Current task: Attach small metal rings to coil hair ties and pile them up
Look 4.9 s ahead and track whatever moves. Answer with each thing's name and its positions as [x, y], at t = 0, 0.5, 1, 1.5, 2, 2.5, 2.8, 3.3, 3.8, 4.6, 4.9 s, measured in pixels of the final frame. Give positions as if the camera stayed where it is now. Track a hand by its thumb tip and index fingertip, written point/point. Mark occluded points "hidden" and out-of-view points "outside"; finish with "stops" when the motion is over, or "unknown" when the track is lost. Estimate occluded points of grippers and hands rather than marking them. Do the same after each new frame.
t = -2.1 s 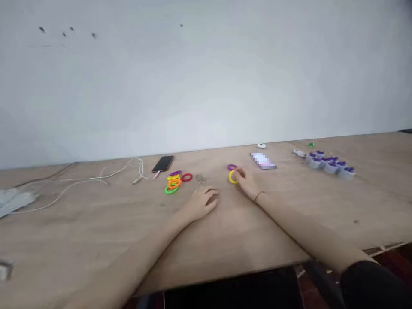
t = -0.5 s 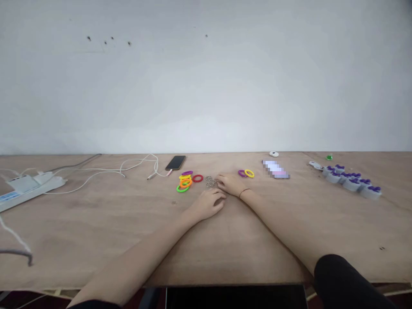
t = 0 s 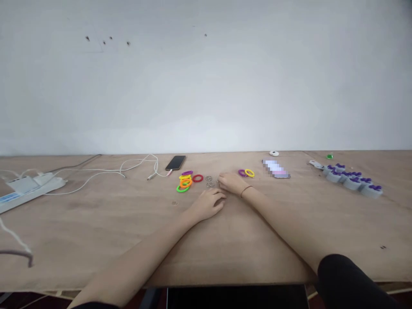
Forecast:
orange coil hair tie: [185, 183] [185, 183] [185, 183] [185, 183] [185, 183] [185, 183] [185, 183] [185, 183] [185, 183] [189, 184] [229, 189]
small metal ring: hidden [230, 198] [227, 196] [227, 196] [231, 195] [230, 194] [228, 194] [231, 192] [220, 187] hidden hidden
left hand: [224, 202]/[228, 199] [225, 198]/[230, 190] [223, 193]/[227, 193] [225, 195]/[228, 194] [231, 197]/[233, 190] [228, 196]/[230, 188] [224, 196]/[229, 189] [231, 194]/[232, 188] [217, 185]/[221, 183] [186, 171]/[189, 167] [204, 182]/[208, 178]
right hand: [221, 183]/[221, 184] [235, 201]/[232, 202] [231, 201]/[226, 200] [231, 200]/[227, 201] [235, 200]/[232, 201] [233, 197]/[233, 200] [232, 200]/[228, 199] [233, 197]/[236, 201] [227, 198]/[227, 196] [197, 197]/[190, 193] [238, 202]/[228, 198]

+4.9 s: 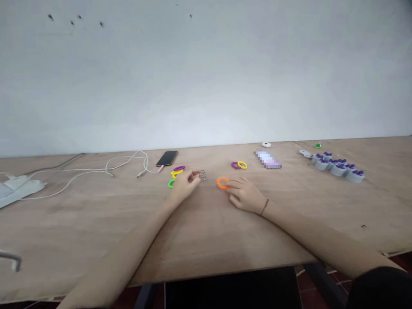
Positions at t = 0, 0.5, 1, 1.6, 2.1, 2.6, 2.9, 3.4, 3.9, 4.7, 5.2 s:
orange coil hair tie: [223, 183] [231, 187] [229, 191] [228, 193] [228, 194] [228, 194] [229, 194] [228, 195] [225, 197] [230, 195] [225, 199]
small metal ring: hidden [212, 187] [217, 190] [218, 193] [218, 193] [219, 194] [219, 191] [220, 188] stops
left hand: [197, 178]/[201, 173] [211, 191]/[216, 187] [214, 196]/[221, 183] [216, 199]/[223, 185] [218, 199]/[221, 190] [219, 197]/[220, 195] [218, 191]/[220, 193] [220, 189]/[222, 189] [218, 185]/[218, 192] [219, 191]/[222, 191] [217, 189]/[222, 187]
right hand: [232, 195]/[222, 192] [225, 190]/[228, 183] [226, 194]/[221, 190] [226, 196]/[218, 190] [227, 200]/[219, 193] [227, 200]/[219, 194] [228, 198]/[221, 193] [228, 193]/[222, 189] [227, 198]/[223, 193] [227, 192]/[223, 191] [227, 197]/[222, 194]

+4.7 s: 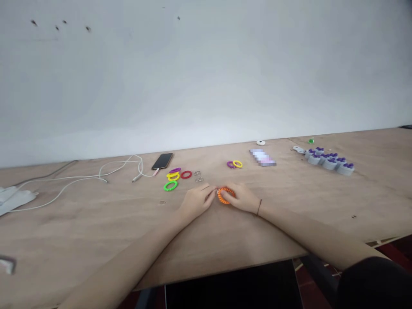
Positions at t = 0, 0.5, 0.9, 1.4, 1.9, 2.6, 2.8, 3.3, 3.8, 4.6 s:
orange coil hair tie: [225, 195] [220, 200] [224, 194] [219, 200] [221, 197] [221, 196] [224, 187] [235, 166] stops
left hand: [214, 192]/[218, 191] [212, 190]/[218, 187] [213, 191]/[212, 193] [211, 190]/[211, 194] [212, 185]/[217, 183] [214, 189]/[219, 189] [212, 187]/[217, 184] [214, 196]/[219, 191] [214, 199]/[221, 193] [210, 184]/[212, 179]
right hand: [223, 193]/[219, 192] [223, 197]/[218, 194] [223, 192]/[220, 191] [221, 199]/[215, 197] [222, 193]/[218, 194] [222, 192]/[220, 194] [226, 185]/[223, 184] [237, 163]/[239, 164] [210, 179]/[205, 179] [217, 187]/[213, 188]

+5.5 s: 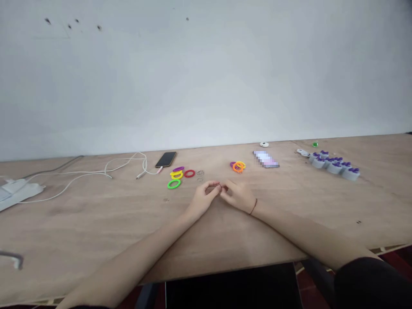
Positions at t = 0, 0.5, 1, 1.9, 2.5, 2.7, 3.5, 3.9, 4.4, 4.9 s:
green coil hair tie: [174, 184] [174, 184] [174, 184] [174, 184] hidden hidden [227, 190] [225, 188] [224, 190] [224, 194]
small metal ring: [221, 186] [222, 178] [222, 179] [222, 184] hidden hidden [212, 188] [214, 191] stops
left hand: [220, 188]/[220, 185] [206, 176]/[213, 186] [214, 183]/[213, 196] [222, 188]/[224, 183] [189, 171]/[190, 167] unknown
right hand: [224, 190]/[222, 190] [228, 184]/[226, 185] [229, 184]/[227, 186] [224, 191]/[223, 192] [195, 194]/[192, 188] [177, 194]/[175, 188] [224, 195]/[226, 191] [224, 192]/[222, 190] [222, 194]/[217, 190] [223, 197]/[218, 191]

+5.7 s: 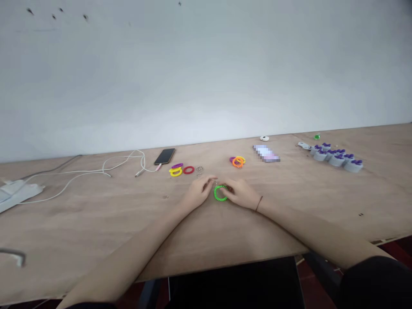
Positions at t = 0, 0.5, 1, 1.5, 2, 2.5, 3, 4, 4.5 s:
green coil hair tie: [221, 193] [222, 191] [222, 193] [224, 190] [221, 193] [223, 186] [230, 175] [245, 164] [245, 164]
small metal ring: [216, 182] [214, 184] [217, 182] [215, 187] [217, 182] [219, 180] [231, 183] hidden hidden
left hand: [213, 182]/[217, 181] [212, 184]/[211, 188] [215, 185]/[219, 182] [213, 183]/[215, 185] [214, 181]/[216, 183] [213, 183]/[219, 182] [213, 189]/[218, 190] [213, 198]/[220, 196] [211, 194]/[216, 193]
right hand: [223, 190]/[218, 187] [222, 189]/[219, 188] [223, 189]/[218, 187] [223, 187]/[219, 185] [223, 188]/[218, 187] [226, 183]/[223, 181] [233, 170]/[232, 169] [211, 176]/[206, 176] [209, 177]/[208, 178]

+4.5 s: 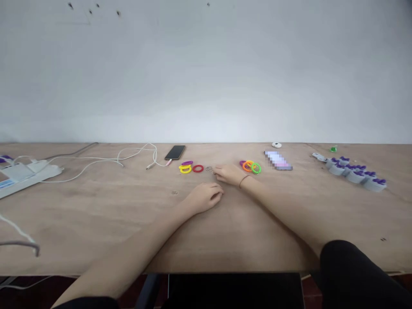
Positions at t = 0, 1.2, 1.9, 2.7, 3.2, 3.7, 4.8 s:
red coil hair tie: [198, 168] [198, 168] [198, 168] [222, 186] [231, 187] [234, 191] [232, 193]
small metal ring: [214, 173] [227, 184] [218, 180] [208, 177] [218, 186] [221, 189] [223, 192]
left hand: [220, 194]/[225, 194] [226, 187]/[226, 184] [216, 181]/[215, 178] [206, 180]/[207, 175] [217, 192]/[222, 181] [219, 195]/[225, 183] [222, 198]/[228, 184]
right hand: [218, 176]/[217, 177] [228, 189]/[228, 191] [222, 186]/[219, 184] [228, 196]/[222, 194] [229, 191]/[230, 188] [231, 194]/[225, 189] [231, 194]/[222, 191]

